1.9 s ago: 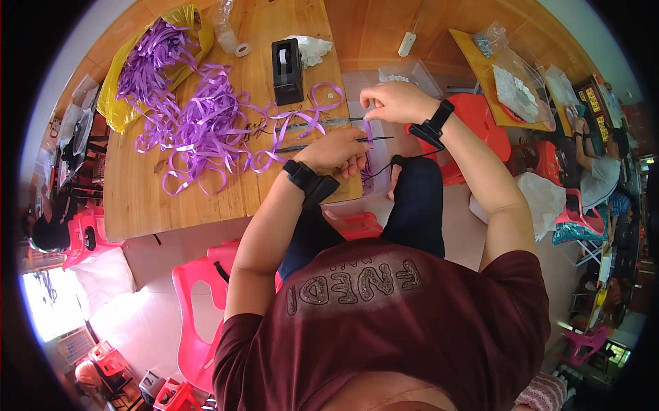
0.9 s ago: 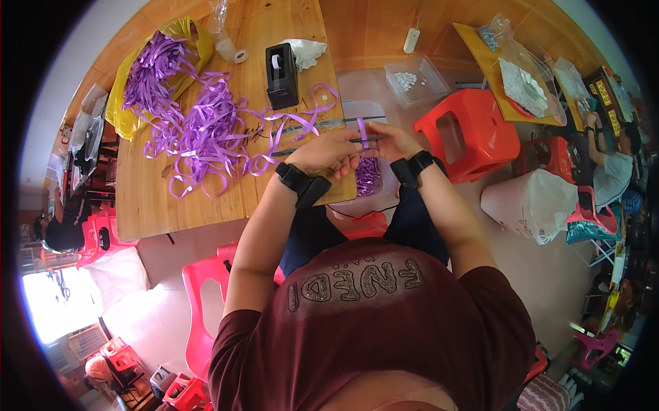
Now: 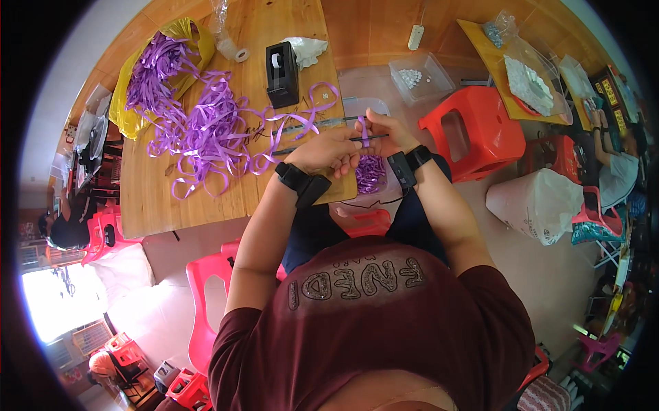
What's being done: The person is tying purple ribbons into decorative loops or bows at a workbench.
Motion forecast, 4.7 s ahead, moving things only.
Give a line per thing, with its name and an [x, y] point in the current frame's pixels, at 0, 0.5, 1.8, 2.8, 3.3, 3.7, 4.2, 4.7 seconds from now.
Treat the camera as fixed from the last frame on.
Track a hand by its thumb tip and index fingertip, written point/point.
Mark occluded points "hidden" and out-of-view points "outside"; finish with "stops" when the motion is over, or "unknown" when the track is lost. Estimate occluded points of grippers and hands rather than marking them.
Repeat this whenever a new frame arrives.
long purple ribbon strip: [310, 119] [310, 119] [319, 112] [359, 167] [353, 176] [352, 197] [347, 157] [292, 147]
left hand: [359, 145]/[366, 142] [359, 146]/[368, 141] [327, 131]/[324, 130] [345, 198]/[339, 187] [302, 223]/[307, 228] [263, 186]/[276, 198] [299, 121]/[303, 149] [157, 118]/[191, 144]
right hand: [370, 113]/[357, 121] [370, 122]/[357, 127] [365, 135]/[365, 114] [378, 155]/[373, 143] [395, 129]/[386, 135] [419, 167]/[419, 183] [389, 185]/[383, 165] [372, 194]/[364, 184]

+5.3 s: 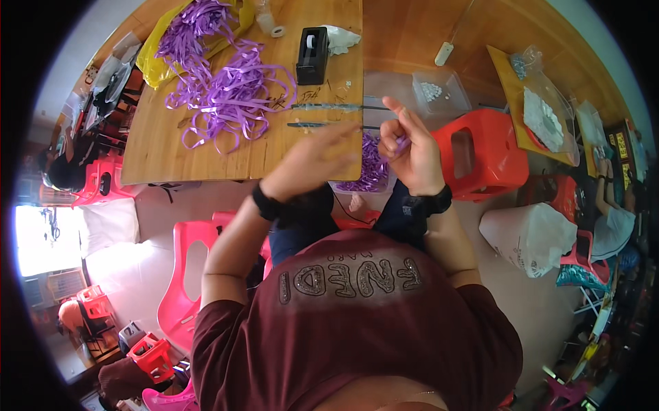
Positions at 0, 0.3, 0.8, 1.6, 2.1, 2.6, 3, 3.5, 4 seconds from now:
long purple ribbon strip: [399, 147] [401, 148] [410, 161] [382, 149] [406, 125] [381, 119] [377, 147] [376, 158] [376, 166]
left hand: [350, 153]/[352, 127] [385, 171]/[386, 163] [365, 172]/[367, 165] [374, 148]/[376, 150] [390, 168]/[393, 158] [371, 126]/[381, 108] [369, 123]/[381, 109] [381, 204]/[385, 194] [366, 203]/[368, 202]
right hand: [410, 111]/[387, 104] [427, 113]/[405, 98] [482, 127]/[464, 110] [388, 162]/[382, 141] [412, 121]/[402, 110] [384, 116]/[375, 109] [368, 165]/[368, 174] [369, 210]/[366, 214] [357, 224]/[356, 228]

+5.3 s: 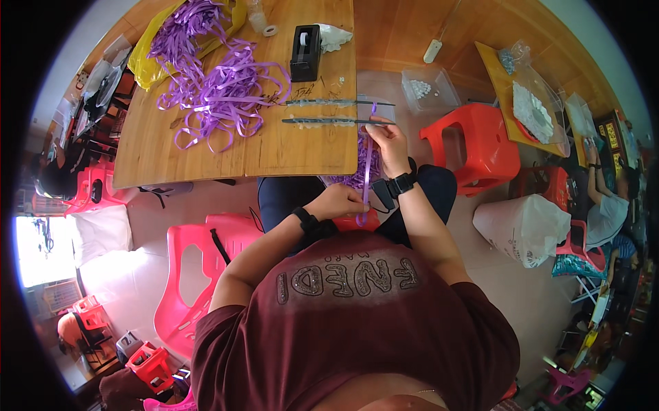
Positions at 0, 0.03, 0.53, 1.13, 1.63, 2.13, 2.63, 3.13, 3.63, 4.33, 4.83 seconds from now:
left hand: [365, 210]/[359, 213] [365, 210]/[358, 213] [366, 211]/[360, 213] [368, 214]/[362, 214] [376, 222]/[370, 220] [370, 223]/[364, 221] [366, 224]/[362, 225] stops
right hand: [370, 128]/[370, 121] [370, 128]/[371, 121] [370, 126]/[369, 119] [370, 126]/[368, 117] [379, 134]/[375, 136] [364, 149]/[367, 148] [372, 142]/[369, 143] [367, 143]/[365, 145] [371, 138]/[368, 137] [365, 138]/[363, 138] [369, 134]/[368, 127]

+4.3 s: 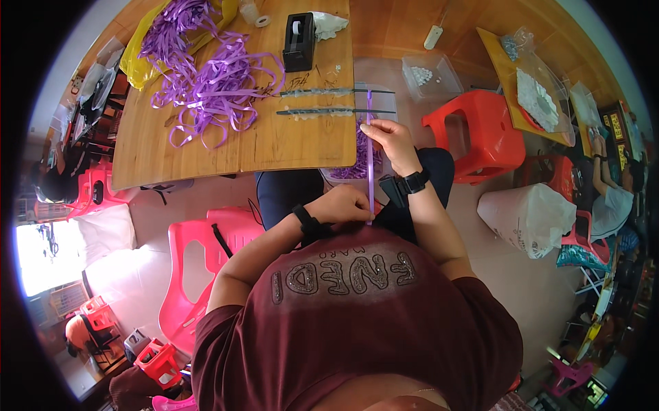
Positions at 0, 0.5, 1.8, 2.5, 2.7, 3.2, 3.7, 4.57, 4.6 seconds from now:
long purple ribbon strip: [370, 154] [370, 153] [369, 92] [370, 106] [371, 108] [372, 130] [369, 129] [370, 92] [369, 93]
left hand: [371, 218]/[365, 217] [371, 220]/[365, 220] [359, 85]/[362, 82] [368, 93]/[367, 92] [369, 93]/[368, 92] [367, 91]/[368, 89] [366, 90]/[366, 89] [355, 72]/[355, 75] [355, 72]/[355, 75]
right hand: [365, 128]/[363, 127] [369, 123]/[367, 116] [364, 79]/[373, 86] [365, 118]/[364, 120] [361, 124]/[363, 128] [375, 176]/[371, 176] [370, 178]/[368, 176] [372, 76]/[368, 65] [372, 77]/[368, 66]

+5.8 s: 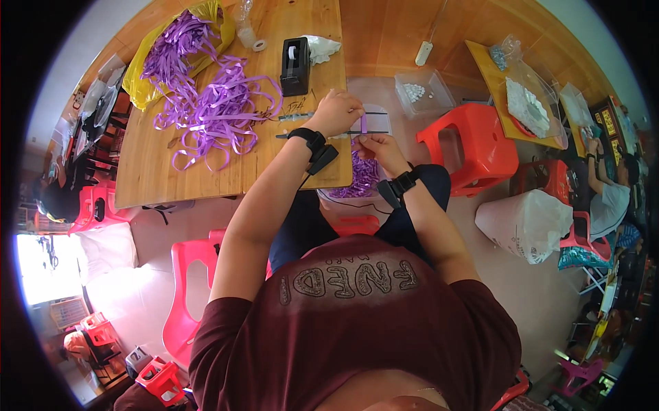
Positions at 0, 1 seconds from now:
left hand: [360, 113]/[359, 112] [364, 131]/[363, 147]
right hand: [361, 138]/[354, 141] [304, 63]/[307, 68]

